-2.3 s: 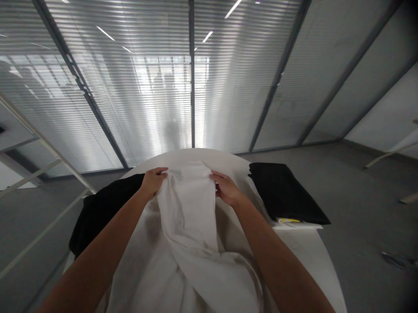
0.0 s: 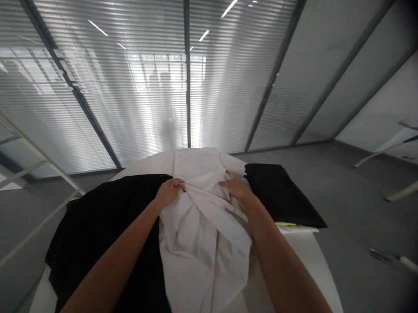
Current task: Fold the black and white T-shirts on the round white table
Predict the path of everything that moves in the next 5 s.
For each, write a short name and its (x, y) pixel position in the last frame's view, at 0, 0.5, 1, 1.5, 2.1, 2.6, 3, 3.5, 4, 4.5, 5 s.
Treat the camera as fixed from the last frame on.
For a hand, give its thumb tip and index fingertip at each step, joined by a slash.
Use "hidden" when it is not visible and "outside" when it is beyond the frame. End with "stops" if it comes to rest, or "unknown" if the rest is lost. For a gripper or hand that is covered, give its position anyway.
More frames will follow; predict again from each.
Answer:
white T-shirt: (204, 222) (205, 224) (204, 230) (198, 240) (189, 254) (192, 248) (192, 253) (190, 255) (188, 259) (195, 266) (199, 265)
left hand: (179, 184)/(182, 181) (186, 206)/(190, 202) (160, 286)/(175, 288) (135, 301)/outside (164, 242)/(172, 227) (176, 255)/(181, 256) (172, 248)/(177, 249) (173, 266)/(180, 247) (163, 255)/(171, 250) (168, 295)/(177, 288) outside
right hand: (218, 181)/(224, 171) (220, 190)/(225, 177) (221, 220)/(225, 207) (228, 237)/(233, 228) (201, 251)/(193, 240) (225, 286)/(208, 250) (237, 283)/(223, 261) (193, 280)/(187, 257) outside/(197, 293) outside outside

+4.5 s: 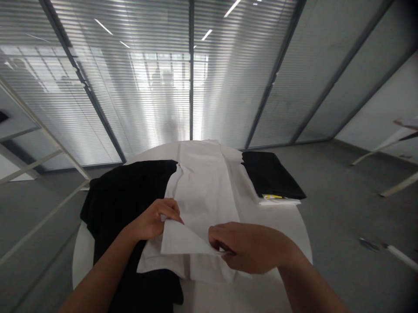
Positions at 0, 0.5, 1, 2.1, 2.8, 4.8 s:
white T-shirt: (200, 210) (202, 214) (203, 219) (197, 222) (201, 225) (204, 208)
left hand: (181, 226)/(187, 226) (180, 242)/(187, 246) (176, 242)/(179, 248) (176, 183)/(167, 180) (182, 193)/(180, 196) (187, 160)/(185, 158)
right hand: (233, 258)/(223, 254) (256, 278)/(241, 275) (264, 296)/(259, 293) (230, 240)/(226, 237) (224, 176)/(226, 178) (222, 160)/(222, 155)

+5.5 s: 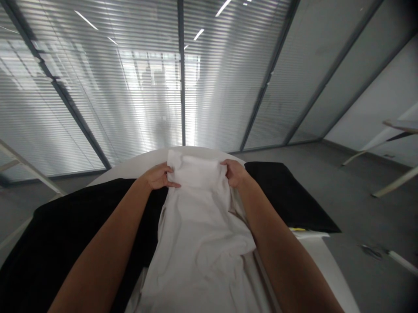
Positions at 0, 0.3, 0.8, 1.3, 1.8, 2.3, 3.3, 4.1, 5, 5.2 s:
white T-shirt: (199, 239) (200, 239) (201, 232) (198, 237) (198, 245) (197, 246) stops
left hand: (175, 173)/(179, 163) (177, 165)/(180, 161) (173, 162)/(173, 155) (170, 165)/(166, 163) (165, 181)/(161, 183) (170, 171)/(168, 170) (174, 176)/(173, 173) (181, 177)/(180, 172) (173, 175)/(168, 177) (175, 173)/(169, 172)
right hand: (220, 165)/(213, 166) (222, 158)/(228, 150) (231, 156)/(234, 138) (224, 164)/(221, 161) (239, 189)/(229, 191) (221, 189)/(224, 180) (220, 178)/(222, 171) (197, 179)/(199, 170) (220, 176)/(222, 173) (219, 174)/(221, 171)

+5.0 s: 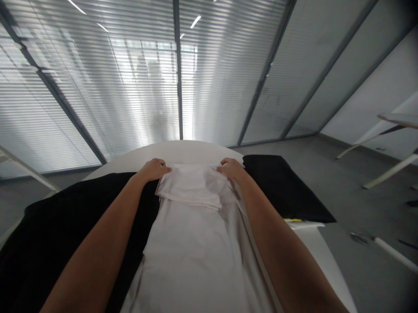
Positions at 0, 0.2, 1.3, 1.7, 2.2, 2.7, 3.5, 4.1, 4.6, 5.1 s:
white T-shirt: (195, 239) (195, 240) (191, 229) (190, 228) (190, 233) (193, 241) stops
left hand: (171, 169)/(166, 172) (173, 167)/(167, 166) (161, 149)/(157, 147) (160, 153)/(155, 149) (158, 162)/(156, 157) (154, 185)/(159, 179) (170, 175)/(160, 175) (169, 167)/(166, 167) (166, 161)/(165, 161) (188, 173)/(185, 166)
right hand: (218, 170)/(220, 166) (217, 167)/(220, 164) (222, 144)/(224, 147) (227, 149)/(230, 149) (229, 155)/(231, 155) (232, 160)/(233, 159) (205, 171)/(212, 174) (218, 169)/(216, 165) (217, 158)/(218, 155) (198, 170)/(199, 166)

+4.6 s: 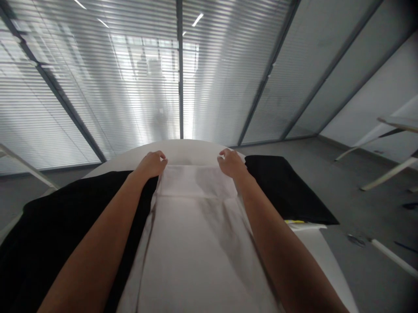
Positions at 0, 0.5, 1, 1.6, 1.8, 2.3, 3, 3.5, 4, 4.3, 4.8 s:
white T-shirt: (195, 239) (193, 240) (194, 241) (197, 229) (196, 217) (199, 225) (204, 241) (201, 239) (203, 237) (202, 236) (205, 234)
left hand: (168, 160)/(166, 160) (189, 173)/(186, 166) (173, 172)/(173, 168) (171, 159)/(169, 153) (169, 156)/(166, 148) (151, 174)/(156, 168) (152, 247)/(164, 237) (183, 221)/(182, 201) (185, 236)/(180, 214) (195, 242)/(196, 215) (198, 252)/(196, 221)
right hand: (219, 158)/(220, 155) (200, 169)/(201, 165) (209, 174)/(214, 168) (218, 161)/(219, 157) (222, 157)/(222, 152) (242, 189)/(230, 181) (256, 222)/(245, 218) (222, 216)/(218, 197) (221, 223)/(224, 203) (211, 223)/(212, 202) (226, 214)/(238, 199)

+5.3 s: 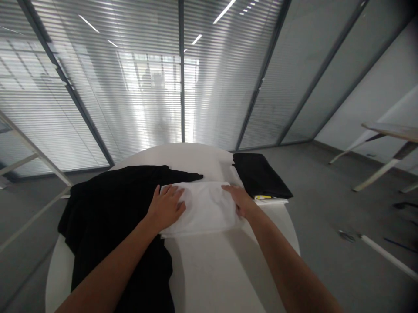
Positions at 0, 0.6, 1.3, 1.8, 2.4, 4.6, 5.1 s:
white T-shirt: (201, 208) (199, 206) hidden hidden (267, 177) stops
black T-shirt with pink lettering: (114, 207) (114, 207) (114, 207) (114, 207) (114, 207) (156, 177) (163, 194)
left hand: (183, 203)/(184, 191) (156, 188)/(157, 180) (156, 188)/(155, 182) (156, 189)/(155, 181) (161, 192)/(156, 182) (120, 129)/(135, 133) (155, 178)/(158, 164)
right hand: (222, 186)/(219, 190) (221, 184)/(222, 178) unknown

